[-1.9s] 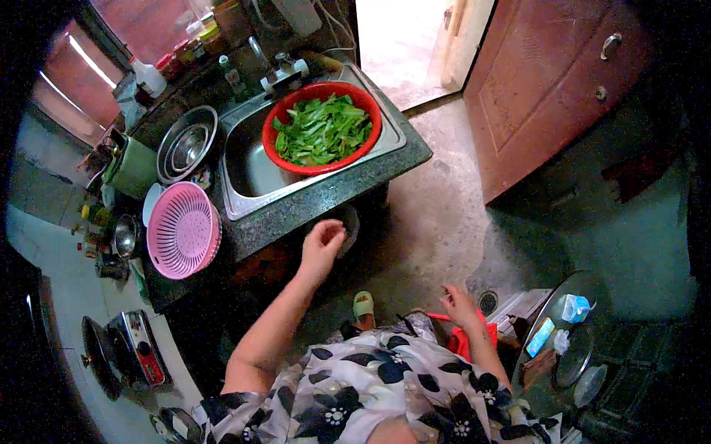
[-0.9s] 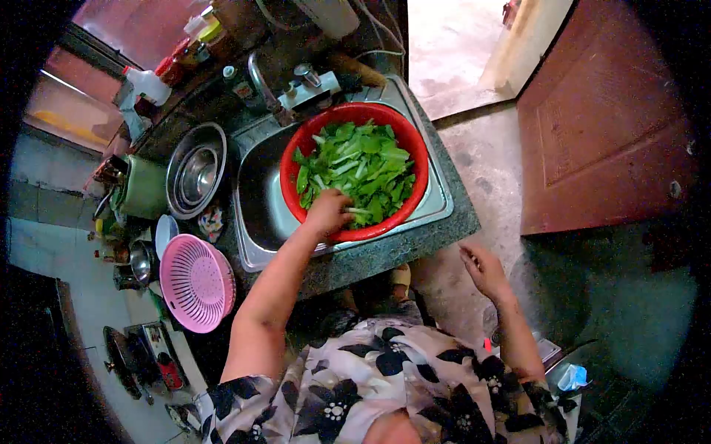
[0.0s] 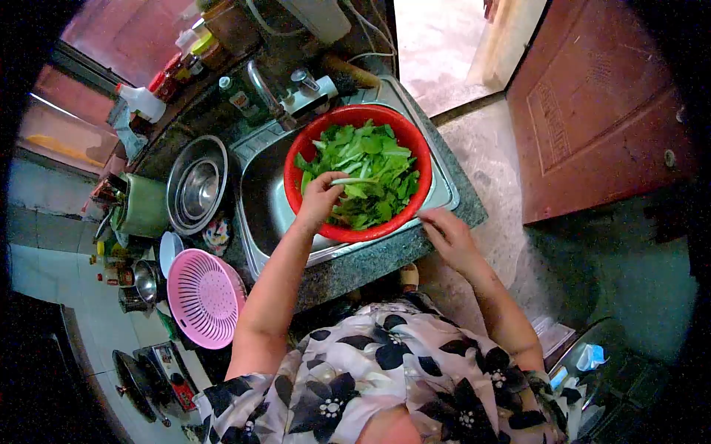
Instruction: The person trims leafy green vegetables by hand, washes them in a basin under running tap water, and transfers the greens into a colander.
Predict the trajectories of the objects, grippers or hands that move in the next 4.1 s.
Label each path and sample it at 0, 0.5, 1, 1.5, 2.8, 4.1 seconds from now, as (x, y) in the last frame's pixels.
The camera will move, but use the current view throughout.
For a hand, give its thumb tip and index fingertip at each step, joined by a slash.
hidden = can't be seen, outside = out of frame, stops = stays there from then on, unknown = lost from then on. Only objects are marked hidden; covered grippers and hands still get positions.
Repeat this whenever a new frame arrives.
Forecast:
green leaf with long pale stalk: (355, 182) (348, 172) (365, 176) (366, 188) (467, 288) (545, 335)
left hand: (341, 187)/(347, 177) (341, 176)/(338, 166) (358, 179)/(357, 176) (346, 192)/(345, 191) (365, 180)/(370, 164) (567, 305)/(565, 300)
right hand: (427, 228)/(422, 214) (365, 179)/(360, 173) (376, 181)/(372, 179) (384, 194)/(383, 190) (474, 288)/(470, 280) (565, 300)/(559, 297)

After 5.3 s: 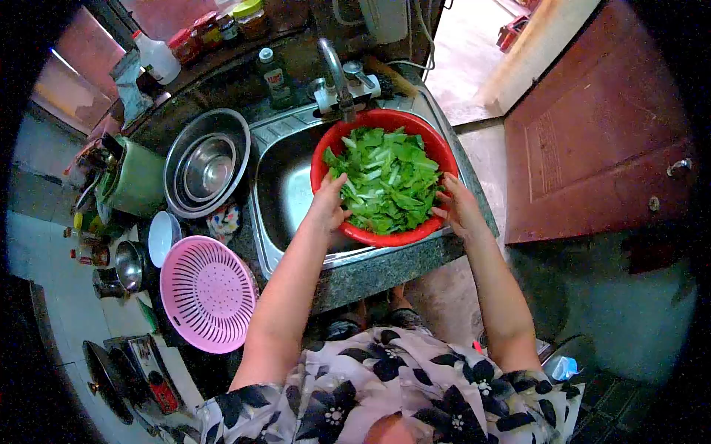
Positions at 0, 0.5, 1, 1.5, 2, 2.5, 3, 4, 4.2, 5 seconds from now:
single green leaf: hidden hidden hidden hidden hidden hidden hidden (518, 295) (529, 319) (542, 326)
left hand: (343, 174)/(339, 169) (349, 163)/(346, 167) (381, 169)/(374, 158) (365, 180)/(362, 155) (395, 194)/(406, 181) (441, 191)/(440, 174) (439, 183)/(430, 175) (517, 281)/(520, 273) (534, 308)/(536, 302) (548, 318)/(551, 306)
right hand: (448, 178)/(442, 173) (424, 161)/(422, 159) (406, 189)/(405, 169) (428, 176)/(435, 165) (457, 209)/(456, 202) (460, 282)/(458, 271) (500, 322)/(497, 314) (514, 331)/(510, 322) (535, 327)/(527, 321) (542, 337)/(543, 331)

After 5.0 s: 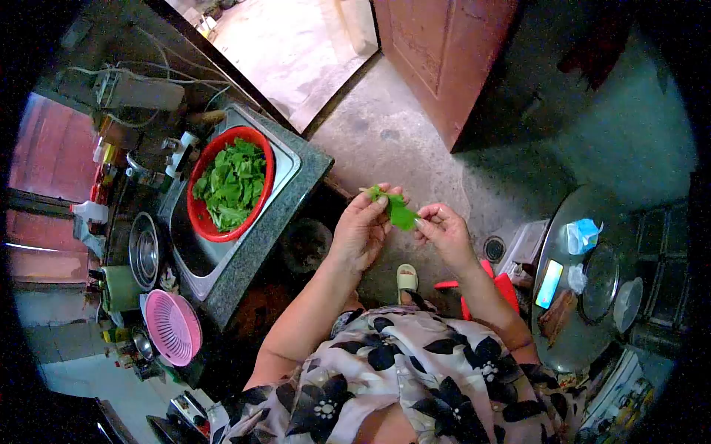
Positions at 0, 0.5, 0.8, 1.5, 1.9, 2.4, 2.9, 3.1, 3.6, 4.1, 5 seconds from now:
single green leaf: (398, 211) (385, 216) (424, 222) (438, 234) (452, 223) (451, 225) (446, 230) (446, 229) (435, 235) (417, 241) hidden
left hand: (383, 198)/(387, 185) (375, 208)/(378, 197) (413, 221)/(416, 210) (429, 243)/(433, 217) (435, 236)/(428, 215) (427, 226)/(426, 216) (422, 225)/(421, 219) (420, 225)/(421, 219) (412, 224)/(411, 224) (394, 229)/(393, 225) (225, 195)/(215, 188)
right hand: (416, 222)/(418, 215) (410, 234)/(394, 217) (443, 247)/(430, 234) (459, 252)/(447, 243) (467, 226)/(462, 213) (467, 228)/(461, 215) (461, 235)/(456, 223) (463, 232)/(456, 221) (456, 235)/(445, 231) (435, 241)/(426, 236) (324, 248)/(321, 241)

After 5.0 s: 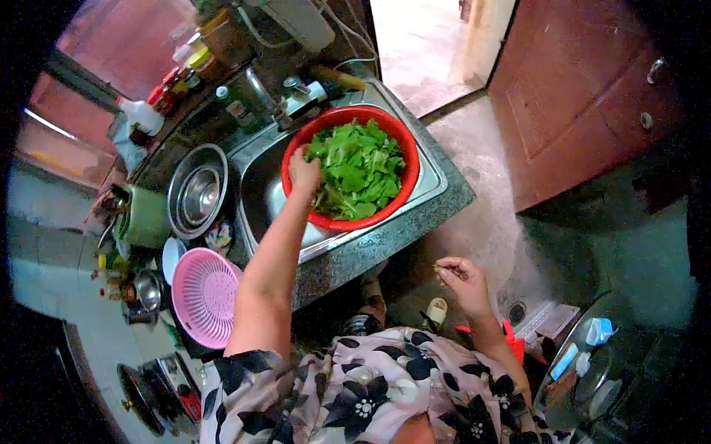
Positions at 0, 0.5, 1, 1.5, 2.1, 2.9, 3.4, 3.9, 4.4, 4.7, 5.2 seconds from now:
small bunch of green leaves: hidden (297, 149) (420, 197) (557, 292) (572, 305) (568, 310) (565, 308) (550, 296) (415, 218) hidden hidden
left hand: (319, 161)/(308, 147) (296, 150)/(292, 139) (395, 191)/(401, 183) (548, 285)/(551, 273) (564, 309)/(571, 287) (564, 299)/(566, 293) (565, 299)/(560, 285) (545, 294)/(546, 272) (417, 225)/(407, 195) (324, 197)/(316, 183) (305, 168)/(304, 170)
right hand: (441, 272)/(438, 264) (415, 259)/(411, 252) (465, 258)/(458, 247) (582, 296)/(573, 278) (586, 309)/(586, 294) (575, 326)/(580, 300) (565, 329)/(578, 300) (554, 317)/(564, 286) (425, 238)/(441, 191) (368, 187)/(372, 163) (331, 130)/(327, 132)

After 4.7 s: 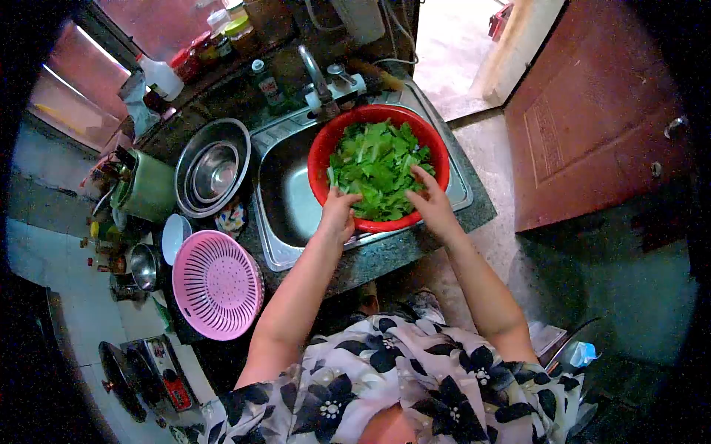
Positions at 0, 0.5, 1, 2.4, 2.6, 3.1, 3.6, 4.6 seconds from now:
pile of leafy greens: (378, 170) (373, 175) (378, 169) (377, 171) (372, 179) (375, 187) stops
left hand: (355, 195)/(347, 179) (333, 161)/(330, 162) (331, 166)/(331, 163) (385, 204)/(373, 184) (386, 206)/(376, 187) (385, 208)/(374, 190) stops
right hand: (408, 193)/(413, 169) (375, 128)/(369, 128) (348, 64)/(344, 77) (388, 137)/(378, 128) (369, 158)/(361, 145) (363, 159)/(347, 157) (374, 165)/(358, 166) (375, 169)/(357, 166)

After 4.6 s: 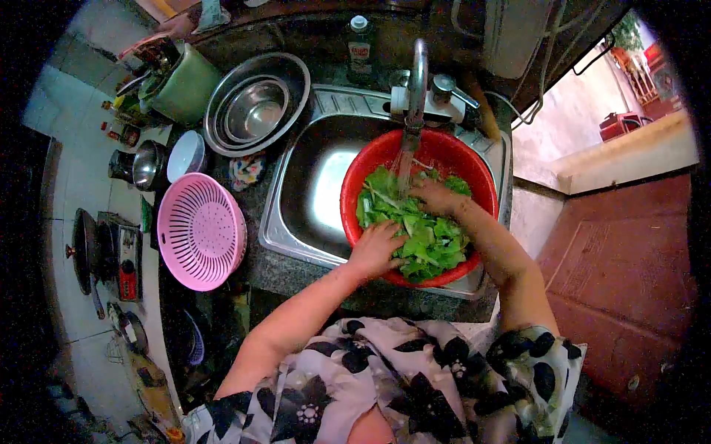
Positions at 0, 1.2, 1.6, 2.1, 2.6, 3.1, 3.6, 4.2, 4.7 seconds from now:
pile of leafy greens: (414, 224) (413, 223) (415, 221) (416, 220) (411, 220) (403, 229) (385, 243) stops
handful of leafy greens: hidden hidden hidden hidden hidden hidden (432, 176) (168, 214) (182, 252)
left hand: (402, 261)/(404, 237) (406, 262)/(405, 233) (404, 262)/(405, 234) (405, 261)/(405, 235) (312, 254)/(315, 243) (227, 274)/(216, 262) (194, 282)/(213, 266) (246, 299)/(258, 288) (252, 306)/(262, 297)
right hand: (421, 204)/(406, 190) (400, 192)/(392, 170) (406, 206)/(397, 188) (403, 207)/(396, 188) (422, 201)/(424, 174) (418, 208)/(408, 183) (475, 203)/(460, 171) (240, 209)/(169, 172) (198, 233)/(179, 213)

